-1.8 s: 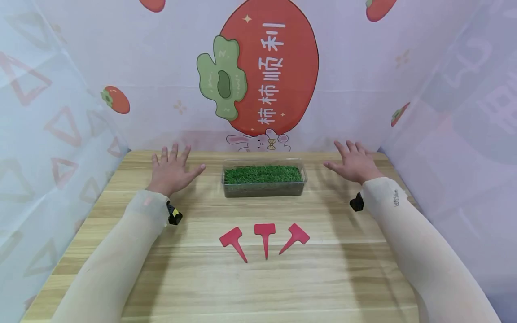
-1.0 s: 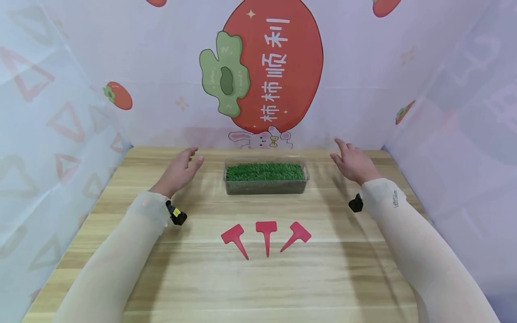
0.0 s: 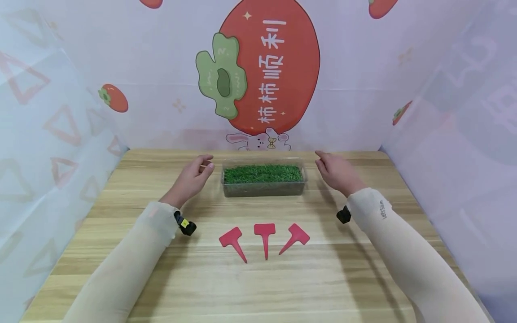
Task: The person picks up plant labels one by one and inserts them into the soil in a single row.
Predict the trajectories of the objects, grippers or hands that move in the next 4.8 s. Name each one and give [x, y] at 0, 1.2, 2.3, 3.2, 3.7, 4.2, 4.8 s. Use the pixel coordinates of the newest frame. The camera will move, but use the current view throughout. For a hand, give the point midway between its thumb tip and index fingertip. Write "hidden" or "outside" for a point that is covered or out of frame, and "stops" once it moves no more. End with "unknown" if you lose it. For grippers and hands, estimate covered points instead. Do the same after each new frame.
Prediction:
left hand: [209, 161] [222, 168] [222, 171] [221, 174] stops
right hand: [312, 157] [298, 165] [301, 169] stops

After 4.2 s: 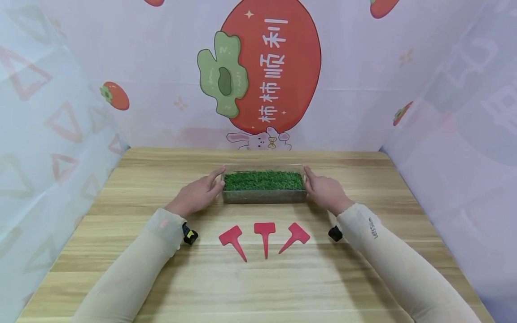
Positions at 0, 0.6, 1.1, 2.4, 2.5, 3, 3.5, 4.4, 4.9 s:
red T-shaped plant label: [233, 239] [233, 239] [233, 239] [233, 239] [233, 239] [233, 239] [235, 239] [232, 234] [232, 213]
left hand: [220, 176] [220, 176] [219, 176] [222, 208] [227, 215] [235, 235] [239, 240] [234, 228] [228, 215]

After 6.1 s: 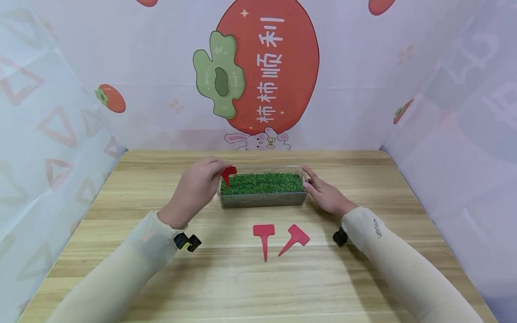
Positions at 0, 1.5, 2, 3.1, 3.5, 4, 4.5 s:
red T-shaped plant label: [227, 174] [235, 180] stops
left hand: [224, 170] [233, 177] [235, 176] [252, 203] [265, 228] [270, 237] [269, 247]

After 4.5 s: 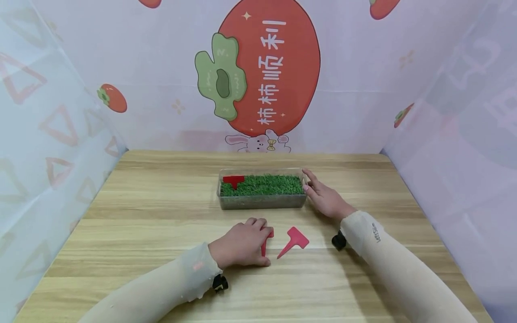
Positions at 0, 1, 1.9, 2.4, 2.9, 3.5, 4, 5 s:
red T-shaped plant label: [265, 239] [256, 239] [256, 229] [259, 209] [261, 188] [261, 175] [262, 172] [263, 178]
left hand: [268, 250] [257, 239] [255, 223] [257, 205] [258, 185] [258, 175] [258, 171] [258, 179]

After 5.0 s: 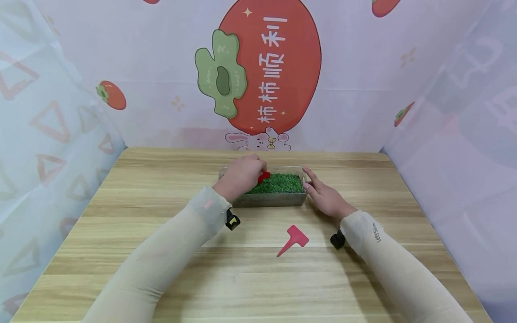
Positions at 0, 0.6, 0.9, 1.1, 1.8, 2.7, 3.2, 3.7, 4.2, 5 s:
red T-shaped plant label: [295, 239] [295, 239] [295, 239] [295, 239] [295, 239] [295, 239] [295, 240] [290, 238] [288, 239] [284, 237]
left hand: [258, 178] [258, 177] [258, 177] [258, 178] [273, 205] [291, 249] [291, 254] [286, 250] stops

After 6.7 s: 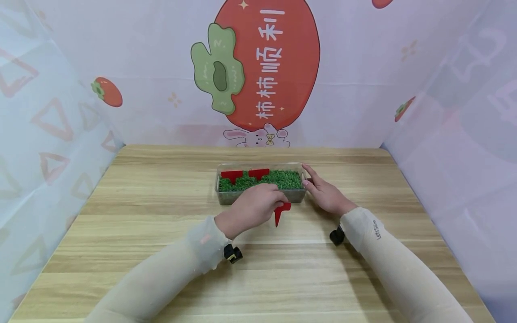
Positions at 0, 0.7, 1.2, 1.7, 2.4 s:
red T-shaped plant label: [280, 210] [284, 187] [286, 174] [286, 169] [285, 173]
left hand: [280, 207] [284, 186] [286, 171] [283, 170] [281, 173]

